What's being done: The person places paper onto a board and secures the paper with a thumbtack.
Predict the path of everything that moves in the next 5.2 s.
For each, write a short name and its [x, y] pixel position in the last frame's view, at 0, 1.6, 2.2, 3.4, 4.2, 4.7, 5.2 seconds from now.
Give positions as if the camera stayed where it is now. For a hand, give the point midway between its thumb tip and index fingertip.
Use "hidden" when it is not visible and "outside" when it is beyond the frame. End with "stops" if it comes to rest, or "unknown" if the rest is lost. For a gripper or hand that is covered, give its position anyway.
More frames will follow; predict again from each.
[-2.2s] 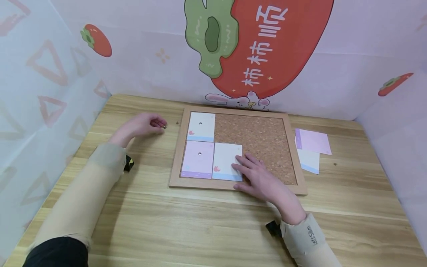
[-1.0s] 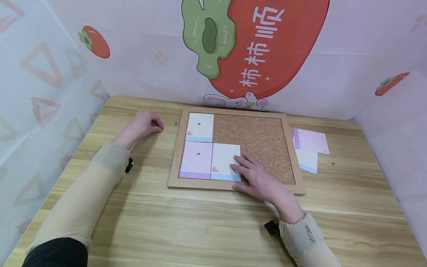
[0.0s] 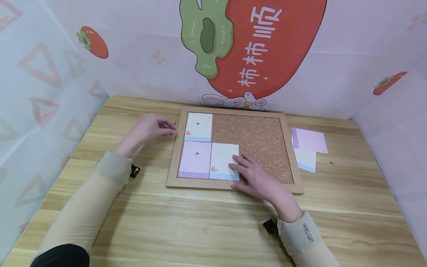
small metal thumbtack: [175, 132] [194, 143] [205, 148] [219, 152] stops
left hand: [170, 132] [189, 144] [200, 149] [215, 152] [221, 154] stops

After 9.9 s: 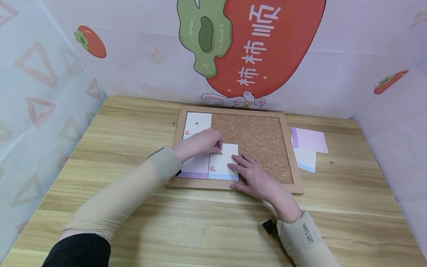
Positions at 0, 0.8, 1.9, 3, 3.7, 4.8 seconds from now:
left hand: [217, 151] [204, 148] [176, 139] [177, 144] stops

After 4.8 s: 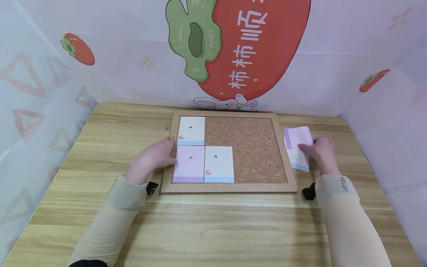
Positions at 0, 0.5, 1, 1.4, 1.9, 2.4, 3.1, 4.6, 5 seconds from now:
pink note paper with purple stripe: [299, 137] [303, 137] [304, 133] [291, 137] [281, 141] [263, 155] [253, 160] [249, 163] [249, 164]
right hand: [305, 145] [310, 139] [314, 133] [297, 138] [287, 141] [268, 150] [258, 156] stops

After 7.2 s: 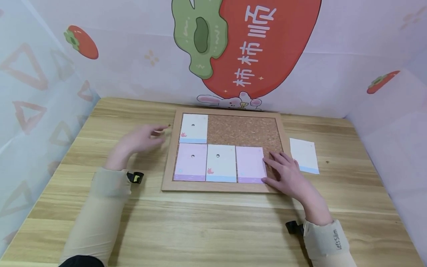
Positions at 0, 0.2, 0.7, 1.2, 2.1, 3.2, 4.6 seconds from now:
small metal thumbtack: [169, 125] [169, 125] [169, 125] [169, 125] [170, 125] [165, 128] [183, 130]
left hand: [163, 134] [155, 128] [161, 124] [164, 123] [166, 125] [161, 127] [178, 129]

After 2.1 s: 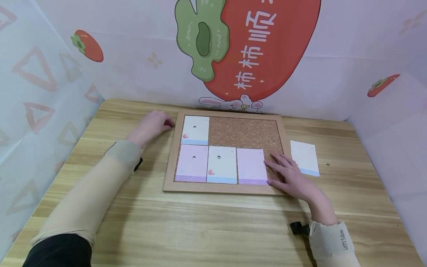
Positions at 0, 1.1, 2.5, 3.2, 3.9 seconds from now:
small metal thumbtack: [172, 127] [168, 130] [185, 131] [201, 137] [218, 141]
left hand: [168, 127] [163, 129] [180, 131] [196, 137] [214, 142]

